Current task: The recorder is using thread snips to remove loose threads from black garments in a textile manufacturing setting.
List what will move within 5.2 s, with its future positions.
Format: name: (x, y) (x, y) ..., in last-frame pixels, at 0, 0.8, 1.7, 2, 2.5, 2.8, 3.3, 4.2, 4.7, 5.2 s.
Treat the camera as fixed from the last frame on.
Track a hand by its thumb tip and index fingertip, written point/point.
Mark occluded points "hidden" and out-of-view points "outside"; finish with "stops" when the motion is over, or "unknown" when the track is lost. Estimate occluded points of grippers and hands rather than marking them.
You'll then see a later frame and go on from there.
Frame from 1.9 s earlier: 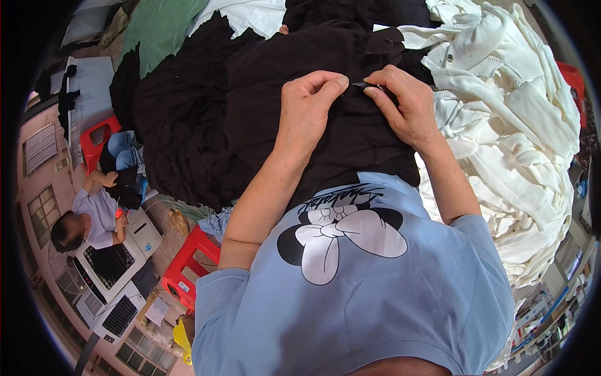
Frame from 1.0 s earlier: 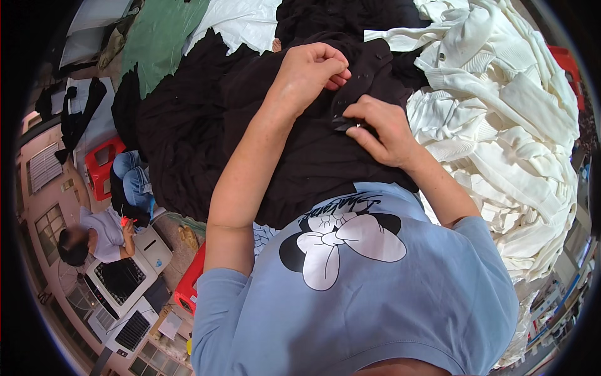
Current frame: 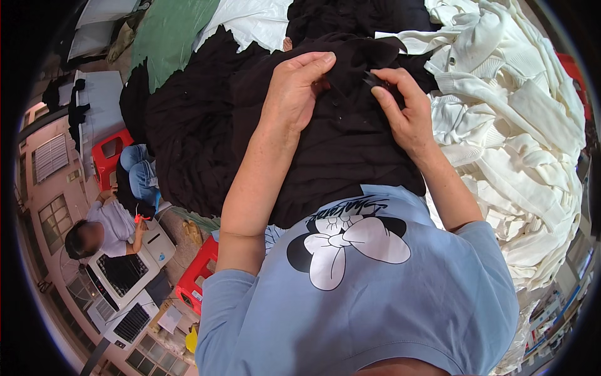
black thread snips: (377, 81) (363, 69) (369, 70) (367, 71) (369, 72) (369, 72) (363, 71) (361, 67) (362, 54) (362, 42)
left hand: (331, 55)/(337, 57) (343, 59)/(347, 61) (350, 63)/(354, 65) (351, 63)/(355, 65) (350, 66)/(354, 67) (347, 63)/(351, 65) (345, 63)/(349, 64) (340, 59)/(345, 60) (341, 58)/(346, 60) (335, 49)/(345, 46)
right hand: (374, 91)/(375, 77) (365, 77)/(368, 67) (374, 76)/(377, 66) (373, 77)/(373, 66) (372, 78)/(373, 67) (371, 79)/(373, 66) (365, 78)/(367, 67) (363, 75)/(365, 63) (371, 62)/(368, 55) (367, 37)/(346, 26)

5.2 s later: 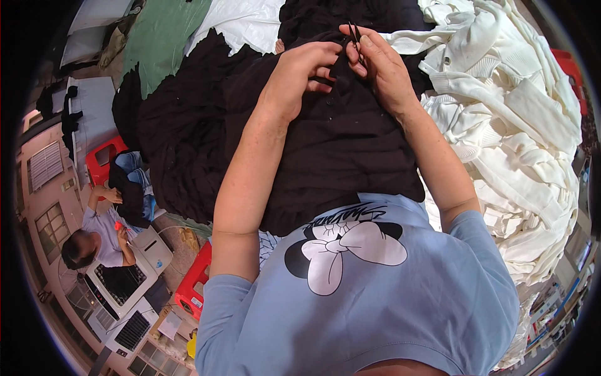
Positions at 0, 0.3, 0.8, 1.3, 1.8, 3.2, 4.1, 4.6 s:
black buttoned garment: (324, 130) (325, 131) (325, 132) (325, 132) (325, 132) (333, 121) (290, 119) hidden
left hand: (331, 53)/(341, 48) (343, 39)/(346, 42) (337, 45)/(340, 41) (337, 50)/(341, 45) (338, 49)/(343, 46) (315, 33)/(327, 26) (239, 40)/(244, 21) unknown
right hand: (363, 39)/(341, 28) (373, 34)/(355, 25) (364, 51)/(365, 41) (364, 54)/(364, 43) (361, 53)/(360, 44) (407, 87)/(398, 78) (419, 102)/(418, 93) (372, 93)/(369, 90)

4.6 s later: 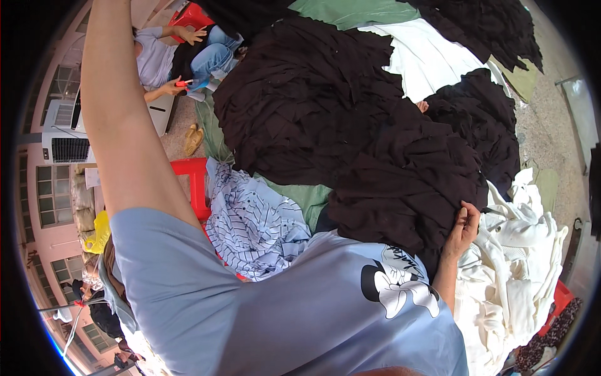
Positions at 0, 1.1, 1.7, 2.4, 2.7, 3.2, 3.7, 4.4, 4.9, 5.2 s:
black thread snips: hidden (455, 226) (446, 205) (430, 175) (431, 170) (436, 177) (438, 174) (441, 180) (410, 218) (425, 191)
black buttoned garment: (408, 179) (414, 188) (410, 181) (400, 189) (400, 198) (400, 197) (401, 197) (408, 203) (409, 199) (410, 198)
right hand: (463, 210)/(462, 205) (448, 215)/(451, 212) (466, 210)/(466, 195) (418, 176)/(416, 173) (416, 174)/(413, 173) (418, 186)/(416, 180) (423, 181)/(421, 177) (421, 186)/(420, 180) (412, 209)/(415, 197) (417, 197)/(429, 188)

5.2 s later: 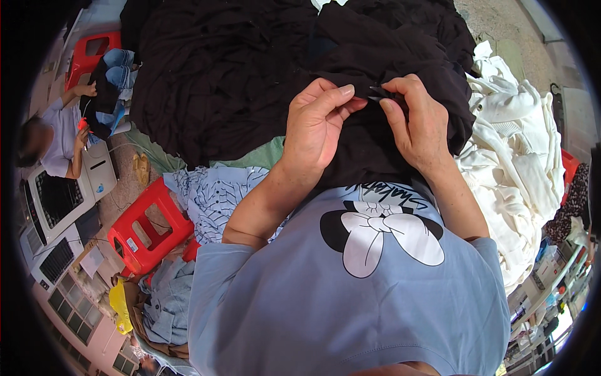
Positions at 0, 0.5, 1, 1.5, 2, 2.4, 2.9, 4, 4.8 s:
black thread snips: (385, 94) (375, 86) (374, 89) (376, 90) (377, 91) (384, 85) (380, 89) (413, 89) (409, 89)
black buttoned garment: (371, 108) (372, 111) (374, 112) (374, 113) (374, 114) (374, 112) (374, 113) (397, 114) (396, 114)
left hand: (345, 87)/(341, 95) (347, 88)/(347, 95) (350, 89)/(350, 96) (350, 92)/(352, 100) (353, 91)/(354, 97) (354, 90)/(354, 97) (354, 89)/(356, 95) (388, 90)/(389, 89) (385, 89)/(387, 89)
right hand: (378, 105)/(388, 88) (375, 91)/(384, 85) (375, 93)/(384, 88) (379, 95)/(389, 89) (377, 96)/(388, 90) (384, 91)/(394, 85) (379, 94)/(390, 87) (408, 95)/(420, 87) (403, 92)/(417, 87)

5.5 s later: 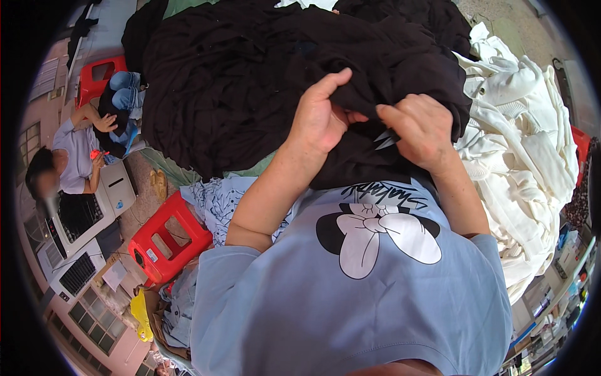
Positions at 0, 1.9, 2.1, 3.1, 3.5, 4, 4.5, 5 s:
black thread snips: (389, 138) (407, 74) (406, 74) (413, 86) (421, 80) (431, 72) (423, 70) (420, 70)
black buttoned garment: (371, 103) (387, 97) (387, 97) (387, 101) (390, 100) (401, 96) (407, 97) (406, 98)
left hand: (343, 69)/(356, 78) (382, 76)/(387, 76) (382, 77)/(387, 78) (382, 76)/(383, 68) (379, 75)/(379, 63) (398, 70)/(404, 59) stops
right hand: (395, 123)/(384, 111) (406, 81)/(415, 71) (407, 83)/(415, 73) (408, 92)/(418, 75) (403, 80)/(398, 72) (426, 80)/(436, 60) (420, 80)/(426, 63) (418, 78)/(420, 66)

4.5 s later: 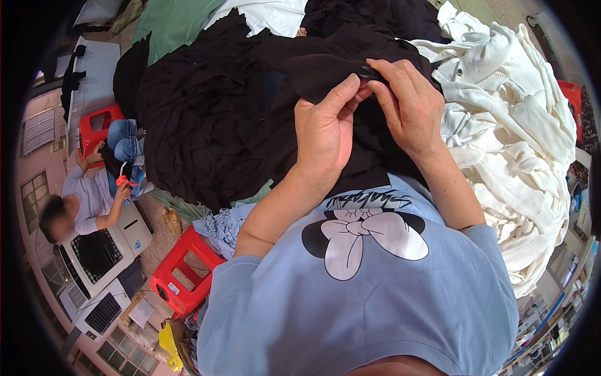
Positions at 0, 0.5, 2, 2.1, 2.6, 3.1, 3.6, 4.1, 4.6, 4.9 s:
black thread snips: (373, 73) (371, 73) hidden hidden hidden hidden (352, 178) (363, 132) (366, 133) (364, 139)
black buttoned garment: (362, 105) (361, 106) (356, 103) (350, 97) (321, 124) (315, 117) (320, 101) hidden hidden hidden
left hand: (350, 79)/(353, 69) (348, 81)/(351, 71) (344, 87)/(348, 76) (338, 108)/(343, 87) (235, 177)/(235, 170) (261, 144)/(258, 125) (307, 122)/(289, 123) unknown
right hand: (373, 83)/(374, 65) (371, 82)/(372, 69) (387, 71)/(386, 61) (393, 67)/(393, 57) (335, 64)/(330, 49) (334, 56)/(338, 52) (334, 143)/(318, 134) (364, 127)/(343, 116) (362, 126)/(348, 116) (357, 130)/(347, 120)

